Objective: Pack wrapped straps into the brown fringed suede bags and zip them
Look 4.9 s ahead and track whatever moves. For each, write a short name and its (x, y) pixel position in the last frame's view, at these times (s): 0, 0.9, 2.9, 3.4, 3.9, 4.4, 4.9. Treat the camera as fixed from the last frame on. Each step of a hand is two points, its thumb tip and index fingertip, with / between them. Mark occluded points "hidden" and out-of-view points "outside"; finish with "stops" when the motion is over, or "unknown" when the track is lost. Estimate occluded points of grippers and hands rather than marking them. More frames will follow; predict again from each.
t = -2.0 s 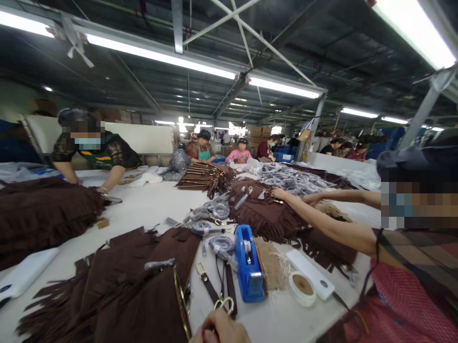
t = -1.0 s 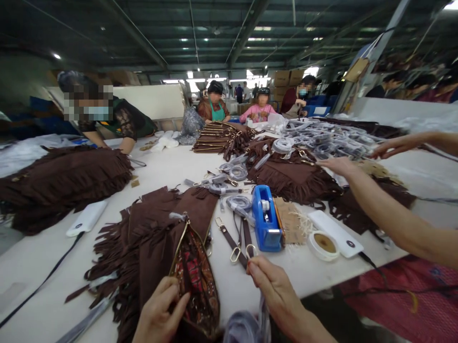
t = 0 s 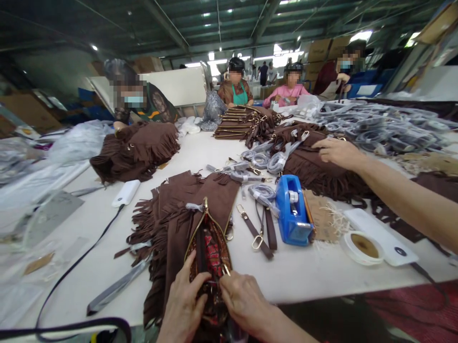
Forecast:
brown fringed suede bag: (190, 262) (191, 271) (73, 311) (136, 289) (156, 287) (173, 282) (178, 280)
coiled plastic-wrapped strap: (235, 332) hidden (255, 257) stops
left hand: (195, 292)/(210, 276) (198, 291)/(205, 294) unknown
right hand: (225, 287)/(223, 293) (228, 310)/(223, 303) (196, 279)/(195, 263) (226, 284)/(220, 280) (225, 286)/(224, 269) (227, 279)/(224, 280) (230, 276)/(230, 278)

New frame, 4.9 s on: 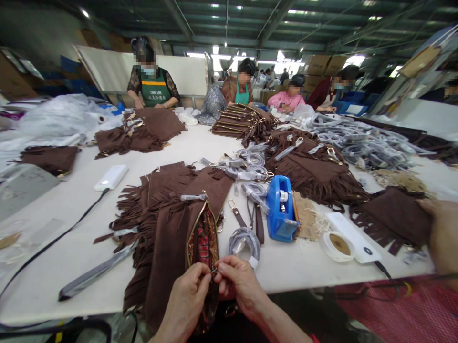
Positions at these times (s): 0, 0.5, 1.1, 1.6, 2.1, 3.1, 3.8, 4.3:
brown fringed suede bag: (181, 252) (181, 254) (181, 254) (181, 253) (180, 253) (182, 251) (180, 249) (174, 243)
coiled plastic-wrapped strap: (244, 248) (244, 248) (244, 248) (244, 248) (244, 248) (245, 249) (215, 250) (193, 270)
left hand: (209, 273)/(211, 282) (208, 274)/(211, 284) (208, 274)/(211, 285) (206, 274)/(211, 285) (205, 275)/(210, 287) (207, 273)/(205, 262) (185, 254)/(185, 243) (179, 261)/(174, 240)
right hand: (218, 264)/(218, 267) (216, 266)/(214, 271) (216, 268)/(214, 273) (214, 268)/(213, 272) (213, 270)/(216, 275) (240, 267)/(239, 260) (226, 261)/(224, 244) (179, 234)/(173, 227)

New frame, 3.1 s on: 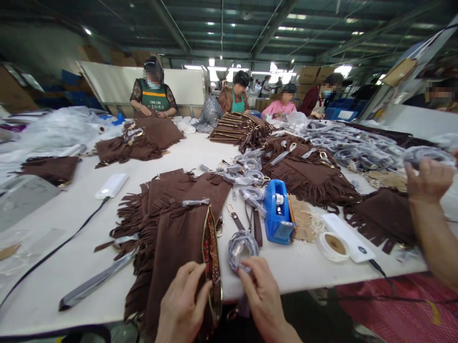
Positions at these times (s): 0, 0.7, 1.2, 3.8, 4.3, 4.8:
brown fringed suede bag: (182, 255) (180, 253) (175, 246) (225, 190) (211, 228) (205, 234)
coiled plastic-wrapped strap: (243, 252) (215, 254) (194, 274) hidden hidden hidden
left hand: (207, 276)/(204, 265) (185, 258)/(185, 248) (180, 263)/(175, 244) unknown
right hand: (238, 269)/(238, 263) (225, 263)/(223, 248) (179, 239)/(173, 232) (228, 211)/(226, 205) (242, 218)/(236, 216) (247, 207)/(250, 211)

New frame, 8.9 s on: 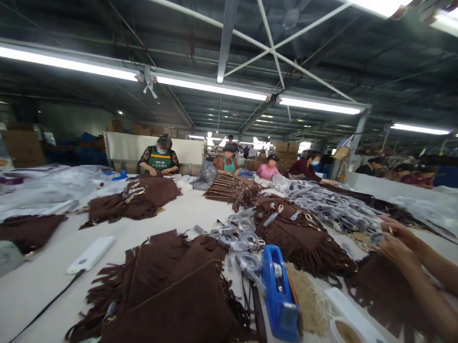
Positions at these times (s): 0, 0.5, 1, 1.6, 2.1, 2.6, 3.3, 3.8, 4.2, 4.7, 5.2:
brown fringed suede bag: (172, 310) (172, 310) outside outside outside outside outside (159, 342) outside stops

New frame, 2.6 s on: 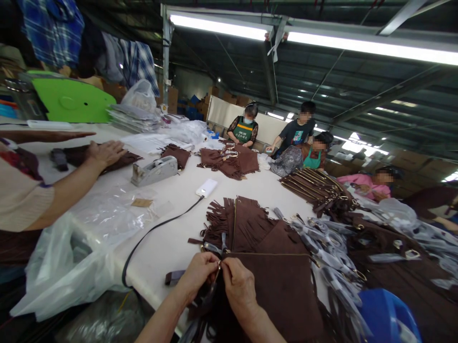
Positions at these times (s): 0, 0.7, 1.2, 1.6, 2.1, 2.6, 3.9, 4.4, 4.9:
brown fringed suede bag: (272, 295) (271, 293) (271, 293) (271, 296) (270, 297) (270, 297) (251, 295) (243, 231) (238, 189)
brown paper hang tag: hidden (235, 304) (234, 302) (235, 303) (224, 288) (214, 280) hidden hidden hidden
left hand: (219, 264)/(220, 266) (210, 249)/(210, 252) (217, 254)/(218, 255) (216, 255)/(214, 259) (207, 260)/(202, 261) (213, 295)/(210, 300) unknown
right hand: (228, 263)/(221, 269) (216, 255)/(210, 255) (219, 254)/(213, 256) (222, 254)/(216, 255) (231, 293)/(228, 288) (217, 283)/(220, 286) (312, 307)/(311, 296) unknown

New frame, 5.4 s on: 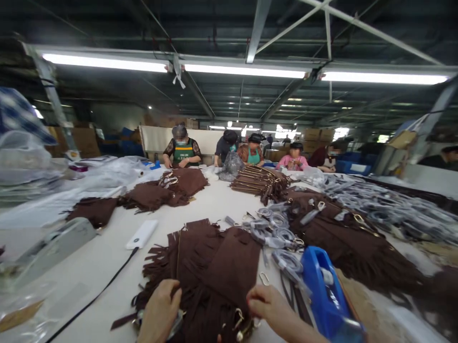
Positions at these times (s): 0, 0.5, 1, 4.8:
brown fringed suede bag: (230, 269) (237, 270) (214, 300) outside
left hand: (177, 287)/(180, 286) (224, 266)/(218, 268) (195, 323)/(185, 330) (180, 300)/(161, 290)

